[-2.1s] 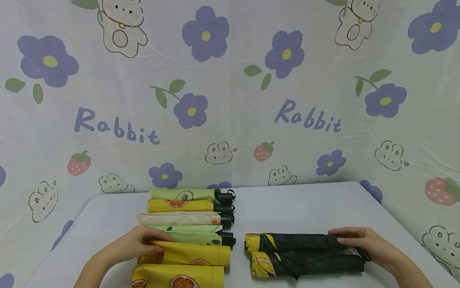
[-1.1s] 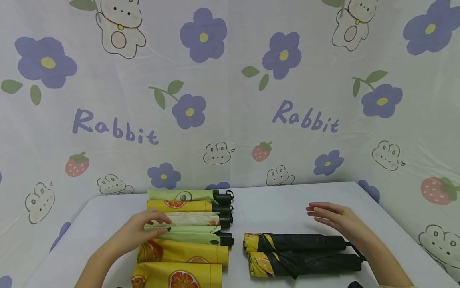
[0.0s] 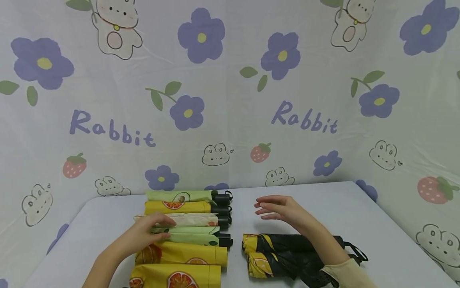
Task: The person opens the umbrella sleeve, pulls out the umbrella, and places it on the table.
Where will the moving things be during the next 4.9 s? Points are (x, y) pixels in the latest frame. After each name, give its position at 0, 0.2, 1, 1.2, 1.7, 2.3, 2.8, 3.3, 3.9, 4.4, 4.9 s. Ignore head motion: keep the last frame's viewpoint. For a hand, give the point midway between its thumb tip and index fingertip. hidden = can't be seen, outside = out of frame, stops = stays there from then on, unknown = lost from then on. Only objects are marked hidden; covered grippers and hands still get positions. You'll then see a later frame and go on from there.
left hand: (183, 222) (183, 223) (183, 227) (183, 226) (182, 226) (182, 226) (181, 226) (181, 226) (181, 226) (182, 229) (179, 231)
right hand: (259, 196) (254, 199) (234, 217) (231, 220) (228, 226) (227, 232) (226, 230) (226, 223) (228, 217) (230, 216) (234, 218)

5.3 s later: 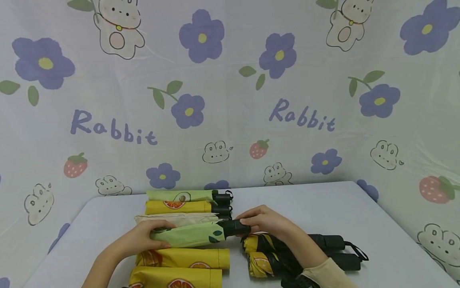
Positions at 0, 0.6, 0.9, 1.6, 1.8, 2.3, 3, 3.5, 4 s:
black folded umbrella with green trim: (234, 229) (237, 227) (239, 227) (243, 227) (245, 227) (249, 228) (256, 228) (263, 226) (272, 225)
right hand: (241, 213) (248, 211) (252, 210) (264, 209) (268, 209) (277, 210) (287, 210) (295, 209) (305, 210)

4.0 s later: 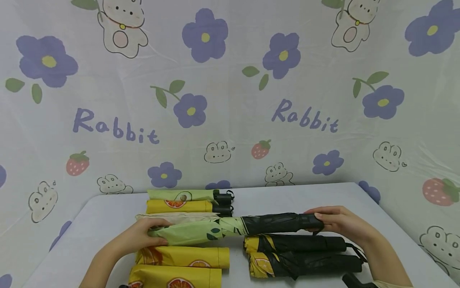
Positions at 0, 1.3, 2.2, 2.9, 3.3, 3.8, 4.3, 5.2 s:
black folded umbrella with green trim: (273, 224) (289, 226) stops
left hand: (182, 225) (182, 226) (182, 226) (183, 225) (183, 225) (183, 225) (182, 221) (177, 203)
right hand: (306, 209) (321, 212) (321, 215) (321, 213) (320, 212) (319, 202) (308, 194) (281, 187)

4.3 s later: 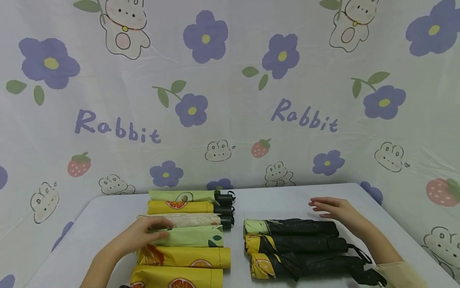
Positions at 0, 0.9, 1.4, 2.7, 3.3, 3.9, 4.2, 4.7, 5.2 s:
left hand: (182, 222) (177, 204) (183, 203) (184, 213) (186, 210) (185, 212) (184, 213) (183, 216) (184, 217)
right hand: (310, 196) (282, 188) (262, 186) (234, 203) (232, 203) (229, 208) (228, 211) (229, 217) (229, 219)

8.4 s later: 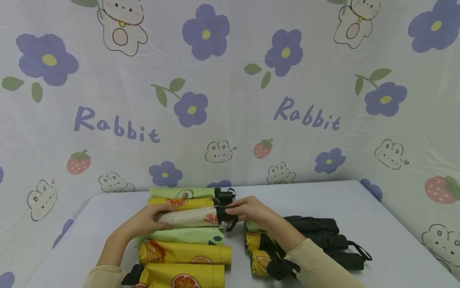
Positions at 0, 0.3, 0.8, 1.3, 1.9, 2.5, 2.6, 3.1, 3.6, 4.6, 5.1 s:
black folded umbrella with pale patterned trim: (226, 214) (228, 213) (231, 213) (234, 211) (237, 210) (242, 208) (242, 208) (246, 208) (250, 208) (258, 206) (269, 205)
right hand: (230, 203) (235, 202) (242, 200) (248, 197) (256, 194) (261, 192) (262, 192) (269, 191) (277, 191) (292, 189) (301, 190)

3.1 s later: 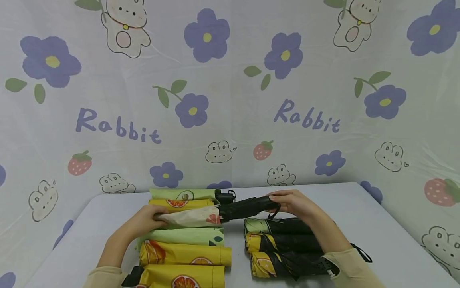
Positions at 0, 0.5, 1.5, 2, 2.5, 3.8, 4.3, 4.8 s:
black folded umbrella with pale patterned trim: (246, 208) (250, 208) (258, 206) (269, 206) (279, 206) (286, 213) stops
right hand: (269, 192) (277, 191) (292, 189) (300, 190) (309, 191) (315, 201) stops

